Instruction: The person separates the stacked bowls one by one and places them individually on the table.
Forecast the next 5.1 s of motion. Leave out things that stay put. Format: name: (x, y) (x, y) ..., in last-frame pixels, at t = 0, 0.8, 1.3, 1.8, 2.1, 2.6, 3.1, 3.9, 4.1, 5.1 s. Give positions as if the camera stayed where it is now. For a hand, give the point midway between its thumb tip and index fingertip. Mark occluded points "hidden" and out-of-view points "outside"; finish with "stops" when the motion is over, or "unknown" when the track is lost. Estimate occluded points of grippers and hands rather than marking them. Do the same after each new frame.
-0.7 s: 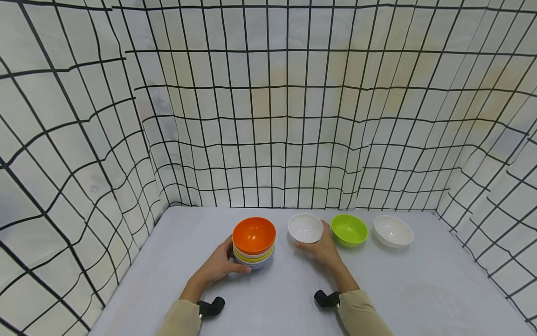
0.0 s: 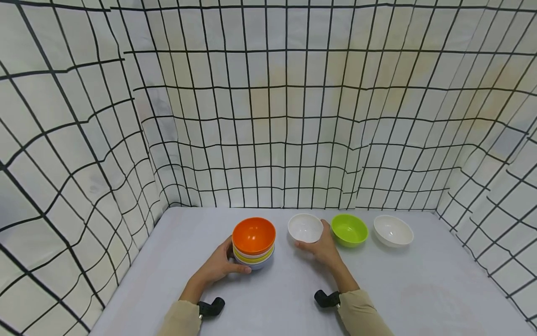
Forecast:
right hand: (298, 230) (296, 220) (283, 218) (263, 231) (257, 237) (253, 238) (248, 236) stops

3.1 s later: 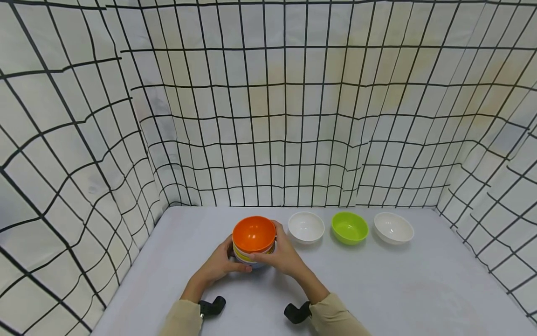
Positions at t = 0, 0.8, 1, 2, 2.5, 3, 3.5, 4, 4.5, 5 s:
orange bowl: (254, 235) (254, 234) (254, 234) (256, 232) (258, 228) (262, 225) (266, 222) (269, 220) (277, 218) (296, 213)
right hand: (248, 235) (248, 233) (246, 234) (247, 232) (250, 227) (254, 224) (258, 221) (263, 218) (270, 217) (287, 213)

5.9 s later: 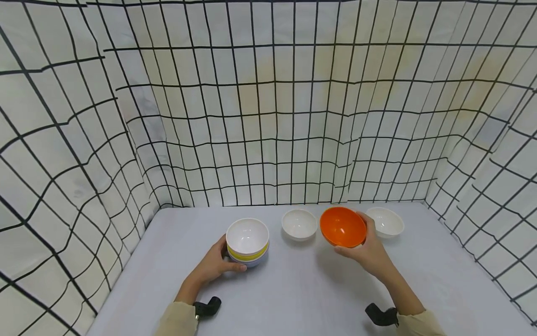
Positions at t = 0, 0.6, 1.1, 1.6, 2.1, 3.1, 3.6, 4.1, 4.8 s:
orange bowl: (343, 228) (369, 248) (383, 259) (389, 263) (394, 260) (402, 254) stops
right hand: (334, 228) (360, 247) (375, 257) (382, 261) unknown

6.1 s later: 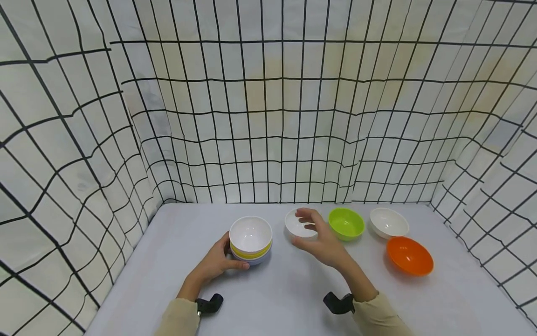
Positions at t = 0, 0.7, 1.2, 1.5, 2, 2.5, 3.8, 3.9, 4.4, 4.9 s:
white bowl: (251, 234) (251, 234) (251, 234) (250, 235) (250, 234) (251, 231) (263, 221) (263, 221) (266, 219) (276, 214)
right hand: (283, 224) (247, 231) (246, 232) (246, 234) (244, 234) (246, 231) (257, 221) (256, 221) (258, 219) (269, 215)

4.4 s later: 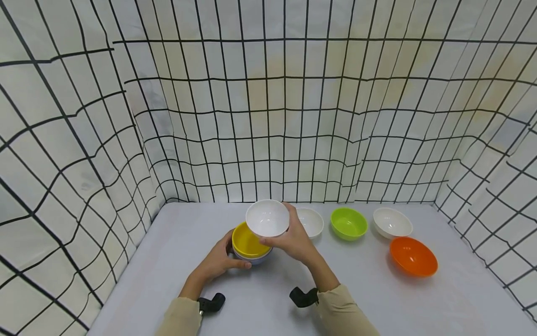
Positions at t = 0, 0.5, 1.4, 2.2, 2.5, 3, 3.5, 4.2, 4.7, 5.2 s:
white bowl: (268, 218) (278, 214) (308, 207) (332, 229) (338, 238) (346, 252) (352, 256) (357, 256) stops
right hand: (260, 219) (271, 214) (300, 208) (323, 228) (329, 237) (336, 250) (342, 257) (347, 258) stops

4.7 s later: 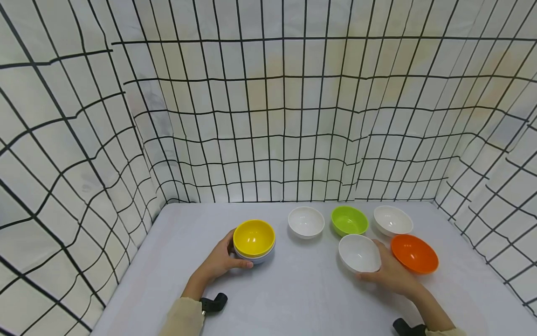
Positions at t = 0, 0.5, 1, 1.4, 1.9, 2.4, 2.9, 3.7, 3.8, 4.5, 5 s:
right hand: (348, 256) (350, 256) (354, 255) (354, 251) (342, 232) (306, 221) (273, 224) (249, 233) stops

